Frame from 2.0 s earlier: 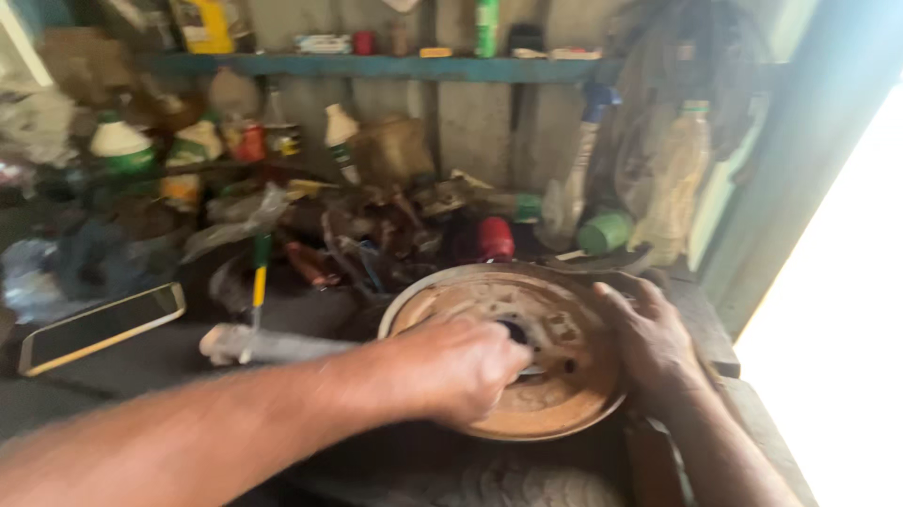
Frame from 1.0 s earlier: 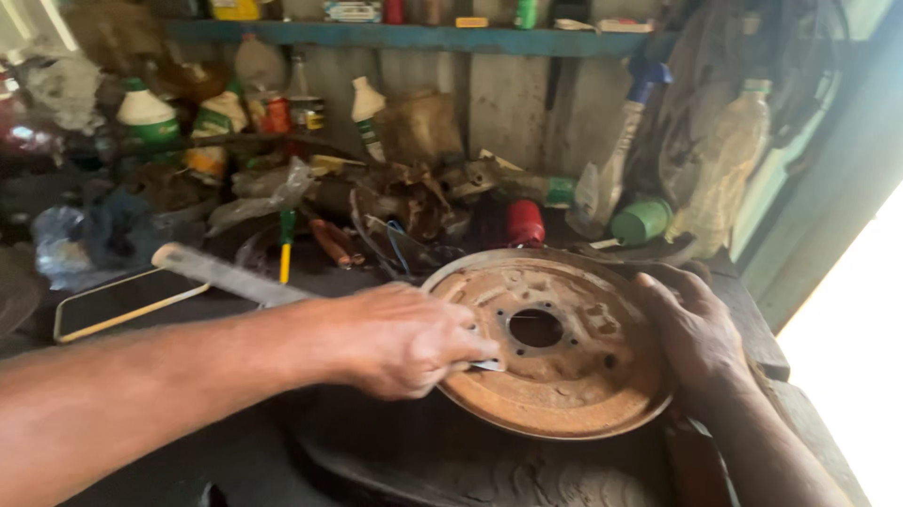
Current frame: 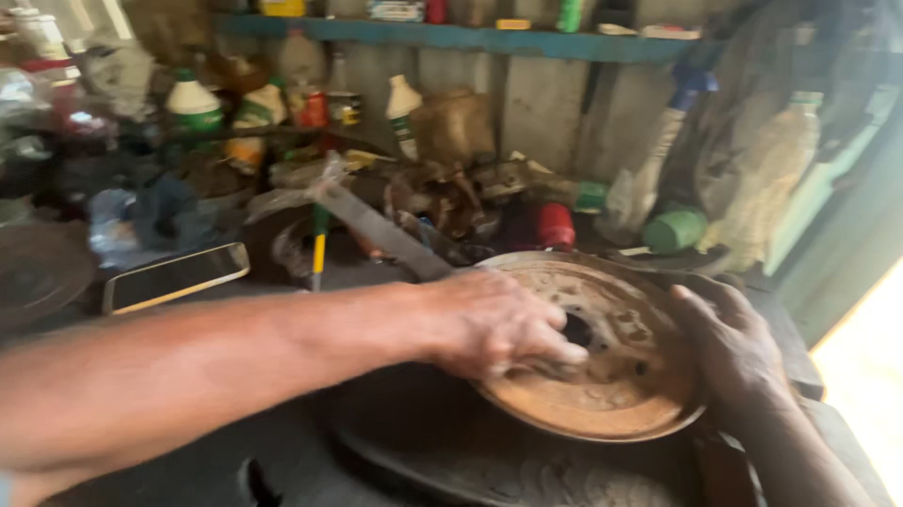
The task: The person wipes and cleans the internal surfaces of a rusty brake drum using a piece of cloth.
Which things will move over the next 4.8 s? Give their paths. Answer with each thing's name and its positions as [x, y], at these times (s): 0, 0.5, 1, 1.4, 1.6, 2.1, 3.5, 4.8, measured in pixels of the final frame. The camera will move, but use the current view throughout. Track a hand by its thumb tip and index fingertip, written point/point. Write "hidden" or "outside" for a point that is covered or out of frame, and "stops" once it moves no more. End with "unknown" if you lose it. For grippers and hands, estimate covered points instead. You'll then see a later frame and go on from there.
long flat metal saw blade: [437, 270] [414, 276] [410, 300] [423, 295] [427, 300] [429, 313] [443, 310] [414, 276]
left hand: [535, 376]/[574, 367] [519, 359]/[563, 363] [541, 369]/[552, 363] [554, 367]/[566, 363] [551, 386]/[563, 381] [555, 371]/[586, 376] [584, 372]/[607, 364] [525, 366]/[538, 359]

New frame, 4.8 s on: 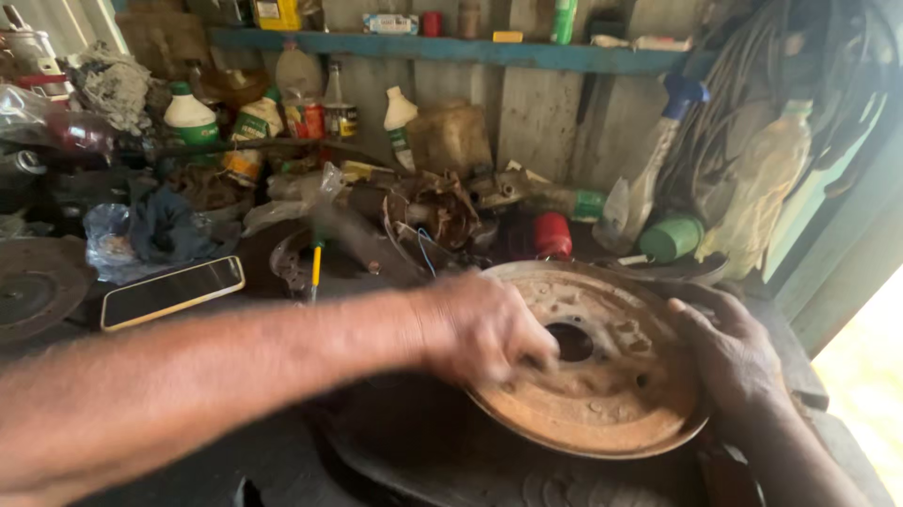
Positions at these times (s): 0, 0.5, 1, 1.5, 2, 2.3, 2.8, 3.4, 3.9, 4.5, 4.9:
long flat metal saw blade: [416, 284] [404, 249] [379, 306] [420, 249] [440, 237] [492, 230] [472, 213] [449, 254] [456, 296] [683, 184] [778, 240]
left hand: [527, 374]/[540, 368] [514, 357]/[511, 357] [523, 376]/[528, 367] [515, 360]/[511, 360] [508, 352]/[523, 354] [528, 369]/[537, 359] [531, 361]/[530, 355] [528, 369]/[540, 369] [538, 381]/[544, 370] [707, 205]/[724, 175] [806, 251]/[813, 199]
right hand: [677, 305]/[681, 289] [676, 307]/[683, 292] [676, 310]/[675, 292] [676, 309]/[678, 296] [680, 306]/[677, 291] [681, 306]/[676, 293] [683, 310]/[676, 301] [681, 307]/[672, 297] [676, 306]/[670, 294] [701, 292]/[708, 261] [797, 256]/[811, 216]

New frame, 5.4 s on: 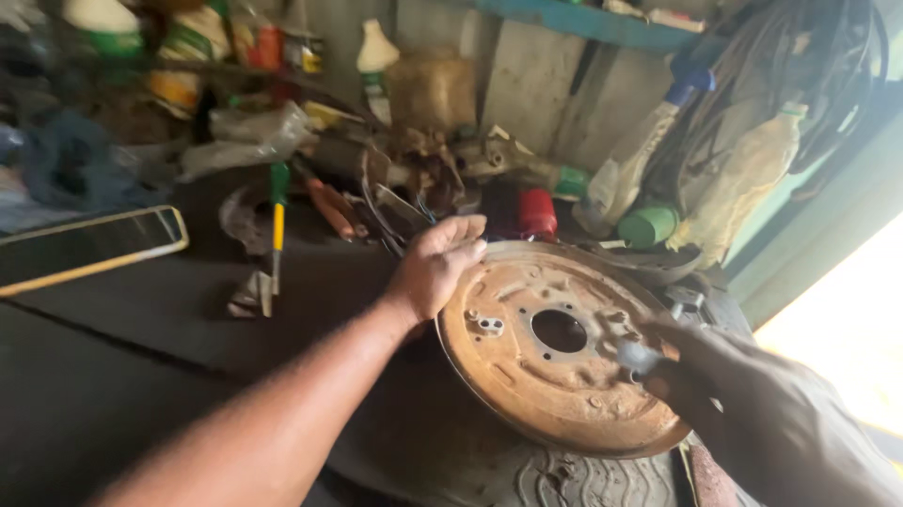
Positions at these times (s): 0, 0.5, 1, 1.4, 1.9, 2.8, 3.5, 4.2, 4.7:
rusty round brake drum plate: [567, 346] [571, 351] [576, 351] [588, 353] [590, 352] [580, 353] [574, 357] [576, 352] [567, 360]
long flat metal saw blade: [748, 400] [728, 423] [725, 440] [703, 438] [722, 429] [735, 416] [721, 383] [712, 400] [708, 385]
left hand: [478, 241]/[483, 221] [484, 247]/[496, 236] [478, 251]/[491, 245] [486, 258]/[494, 247] [483, 253]/[491, 245] [481, 262]/[490, 252] [477, 268]/[485, 261] [476, 260]/[484, 254] [469, 268]/[480, 258]
right hand: [656, 382]/[644, 313] [657, 439]/[618, 411] [631, 435]/[598, 400] [541, 400]/[531, 379] [518, 373]/[529, 355] [556, 361]/[551, 348] [568, 367]/[556, 368] [526, 356]/[534, 349] [540, 325]/[557, 335]

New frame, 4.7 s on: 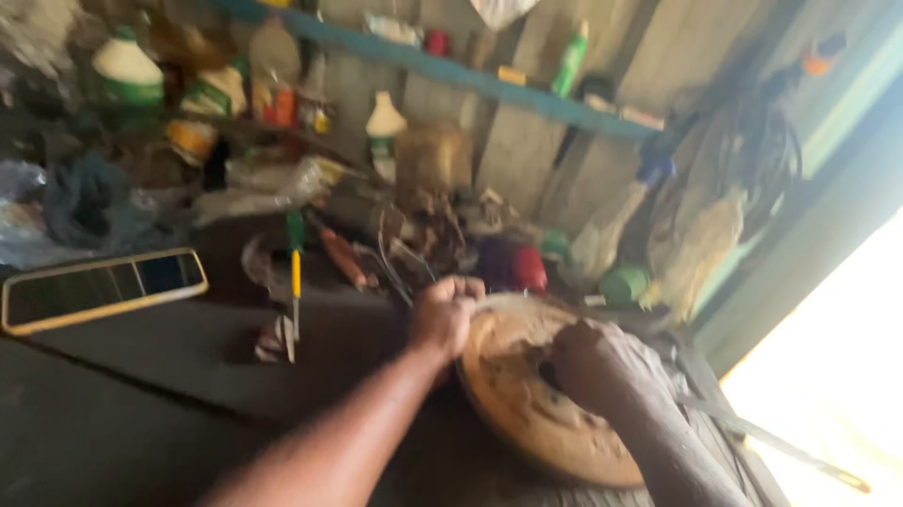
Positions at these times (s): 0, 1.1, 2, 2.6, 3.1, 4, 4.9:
rusty round brake drum plate: [567, 387] [581, 377] [579, 380] [581, 379] [584, 379] [578, 376] [579, 386]
long flat metal saw blade: [708, 411] [706, 408] [713, 438] [689, 442] hidden hidden hidden
right hand: [555, 354]/[569, 363] [549, 361]/[559, 354] [581, 352]/[574, 330] [550, 367]/[543, 346] [548, 343]/[536, 333] [537, 358]/[536, 350] [568, 364]/[565, 350]

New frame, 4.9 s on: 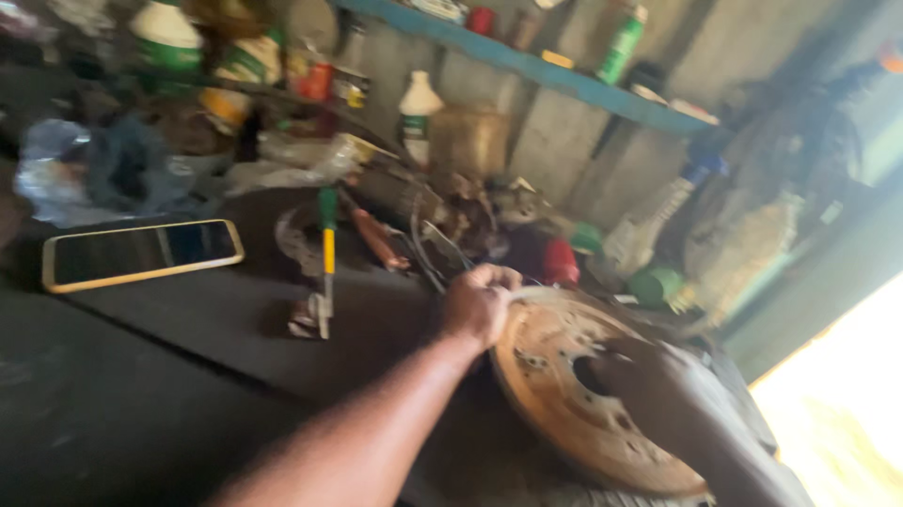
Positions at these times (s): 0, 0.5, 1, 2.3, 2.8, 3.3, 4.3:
right hand: [600, 368]/[596, 354] [589, 381]/[581, 368] [575, 388]/[573, 356] [596, 354]/[585, 345] [570, 368]/[566, 360] [713, 352]/[718, 332] [700, 377]/[704, 357]

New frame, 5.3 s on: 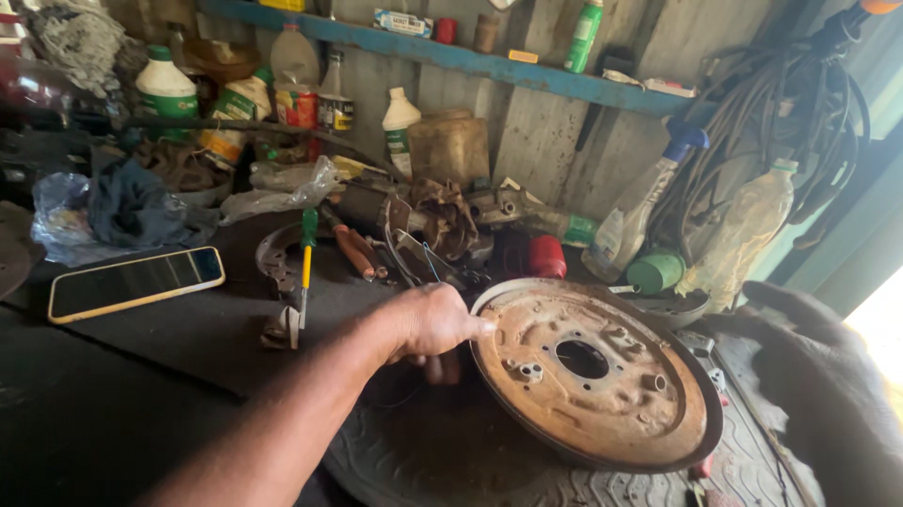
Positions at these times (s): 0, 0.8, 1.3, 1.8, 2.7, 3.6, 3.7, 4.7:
long flat metal saw blade: hidden [781, 402] [700, 419] [715, 412] [713, 402] [707, 404] [715, 405] [725, 416]
left hand: [483, 328]/[466, 350] [506, 297]/[482, 307] [503, 308]/[493, 307] [504, 309]/[495, 307] [503, 309]/[494, 307] [501, 302]/[493, 301] [499, 300]/[489, 306] [498, 306]/[489, 311]
right hand: [756, 332]/[740, 301] [696, 352]/[695, 334] [614, 410]/[613, 370] [630, 385]/[615, 341] [584, 384]/[555, 357] [560, 364]/[536, 348] [558, 368]/[538, 359] [565, 339]/[558, 328]

